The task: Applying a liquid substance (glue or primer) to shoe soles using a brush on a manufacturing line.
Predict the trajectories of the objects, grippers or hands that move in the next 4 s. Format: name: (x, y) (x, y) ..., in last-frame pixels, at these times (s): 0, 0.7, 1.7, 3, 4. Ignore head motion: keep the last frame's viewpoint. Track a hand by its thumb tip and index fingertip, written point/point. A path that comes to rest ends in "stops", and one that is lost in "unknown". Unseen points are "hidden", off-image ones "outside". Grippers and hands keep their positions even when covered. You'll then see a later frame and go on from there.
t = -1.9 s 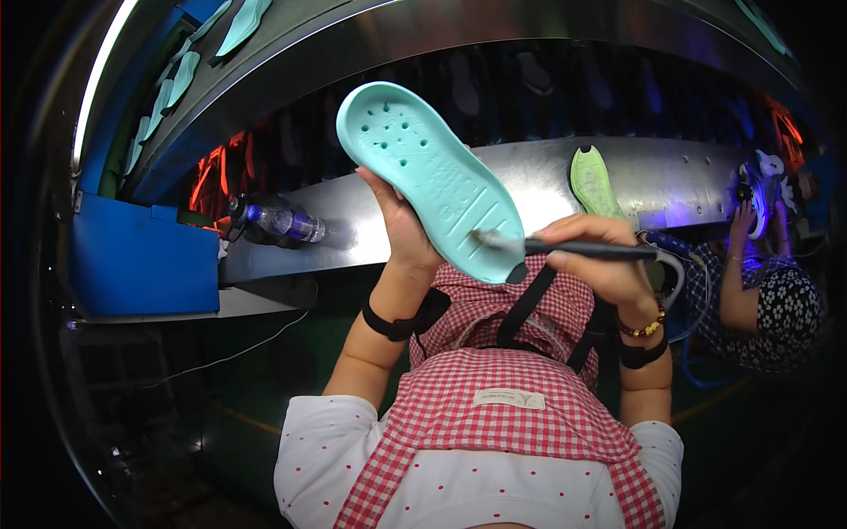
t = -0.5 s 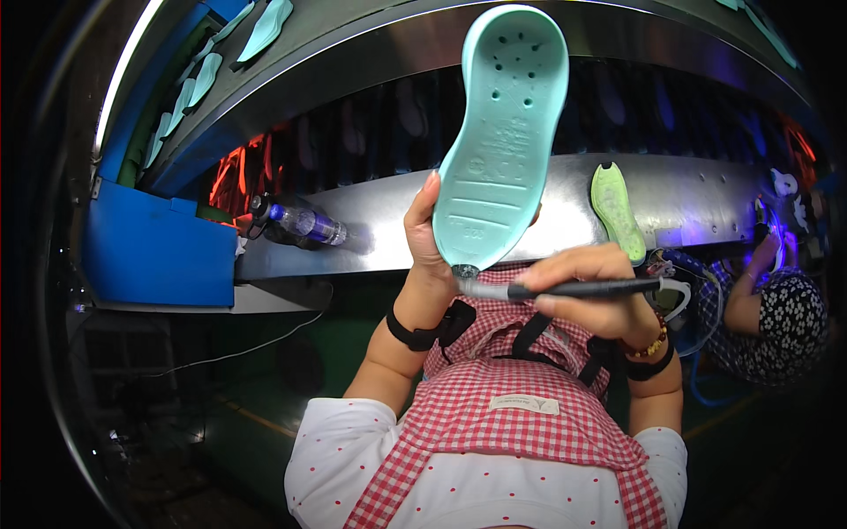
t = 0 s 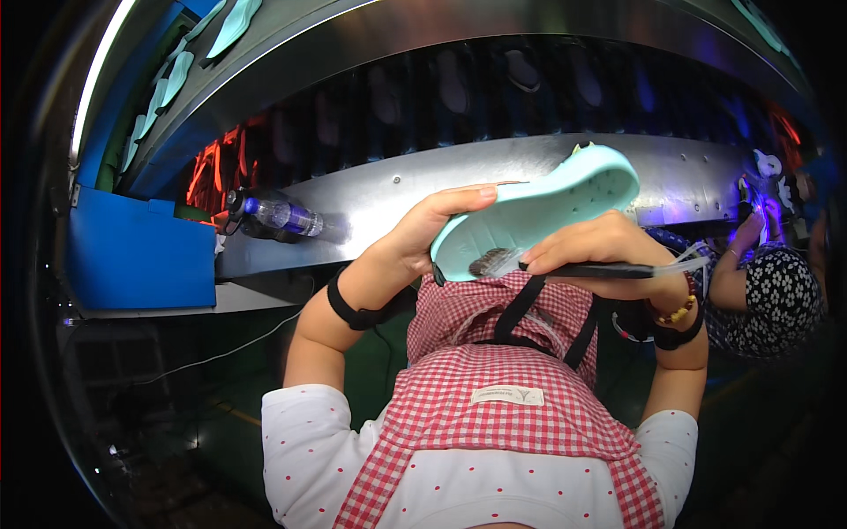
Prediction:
turquoise shoe sole: (536, 214) (532, 204) (425, 60) outside outside
black-handled glue brush: (562, 268) (565, 234) (619, 227) (586, 224) (594, 220)
left hand: (491, 190)/(525, 189) (488, 187)/(516, 183) (358, 69)/(421, 53) outside outside
right hand: (560, 287)/(540, 274) (568, 245)/(555, 224) (636, 230)/(630, 223) (588, 222)/(580, 214) (599, 219)/(592, 212)

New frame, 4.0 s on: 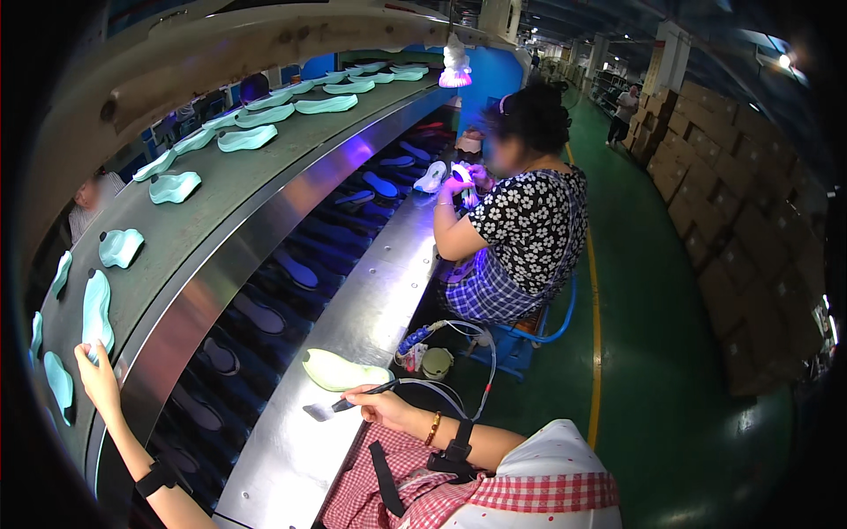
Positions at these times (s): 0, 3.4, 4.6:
turquoise shoe sole: (97, 313) (89, 296) (82, 302)
left hand: (93, 345)/(87, 349) (114, 287)/(108, 283) (114, 304)/(99, 298)
right hand: (351, 397)/(344, 398) (363, 391)/(363, 397) (98, 322)/(93, 311)

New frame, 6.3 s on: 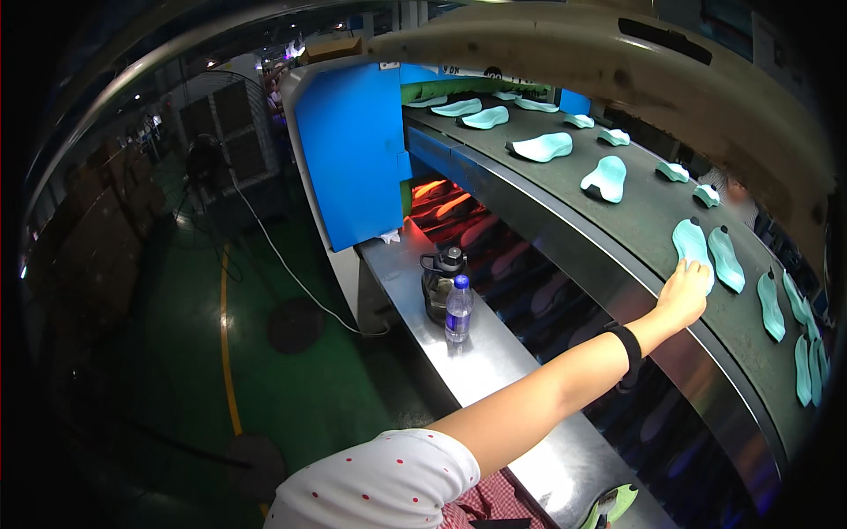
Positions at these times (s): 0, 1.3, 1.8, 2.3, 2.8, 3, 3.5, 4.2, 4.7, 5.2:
turquoise shoe sole: (692, 253) (702, 257) (711, 265) (703, 259) (707, 263) (713, 267) (709, 260) (692, 242) (686, 227) (727, 256)
left hand: (700, 290)/(703, 277) (708, 293)/(702, 272) (706, 289)/(699, 272) (698, 270)/(686, 254) (700, 268)/(682, 256) (704, 271)/(687, 258) (699, 273)/(693, 256) (681, 251)/(678, 231) (688, 248)/(678, 232) (722, 280)/(716, 269)
right hand: (621, 499)/(626, 488) outside outside outside/(600, 523) outside/(605, 523) outside/(606, 527) outside/(607, 524) (604, 528)/(610, 521) outside outside

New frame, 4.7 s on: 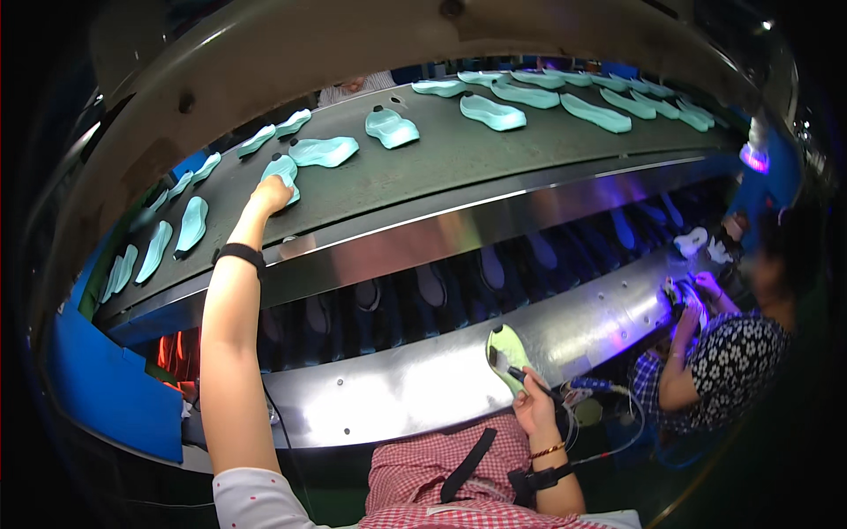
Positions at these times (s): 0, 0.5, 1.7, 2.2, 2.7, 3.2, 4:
turquoise shoe sole: (279, 177) (333, 149) (355, 233) (421, 409) (416, 407) (420, 402) (421, 402)
left hand: (293, 188)/(281, 186) (342, 170)/(333, 168) (280, 250)/(282, 228) (396, 403)/(428, 394) (404, 398)/(416, 398) stops
right hand: (529, 379)/(526, 370) (531, 376)/(526, 367) (528, 379)/(521, 373) (521, 380)/(520, 372) (510, 385)/(509, 379) (517, 386)/(513, 381) (522, 384)/(518, 379)

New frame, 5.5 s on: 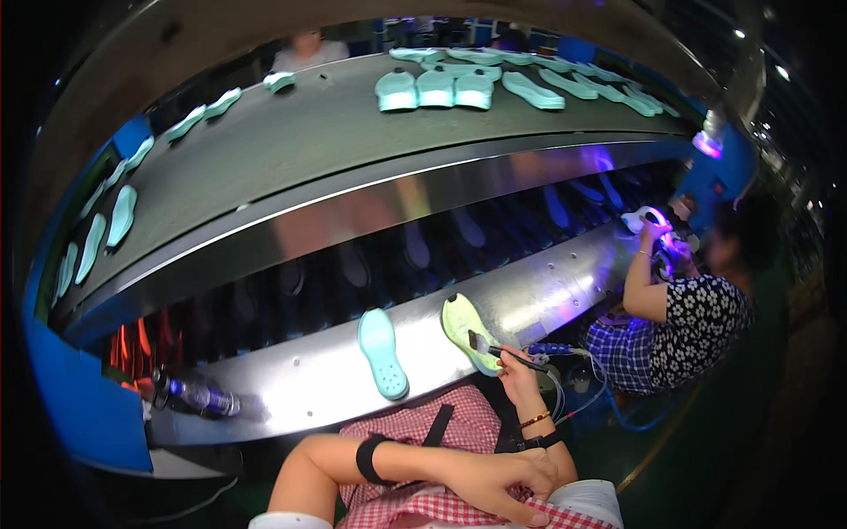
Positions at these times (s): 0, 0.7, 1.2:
black-handled glue brush: (502, 353) (491, 333) (494, 341)
left hand: (543, 520)/(540, 512) (427, 350)/(405, 325) (397, 373)/(400, 367)
right hand: (505, 353)/(503, 346) (494, 332)/(490, 323) (502, 341)/(497, 332)

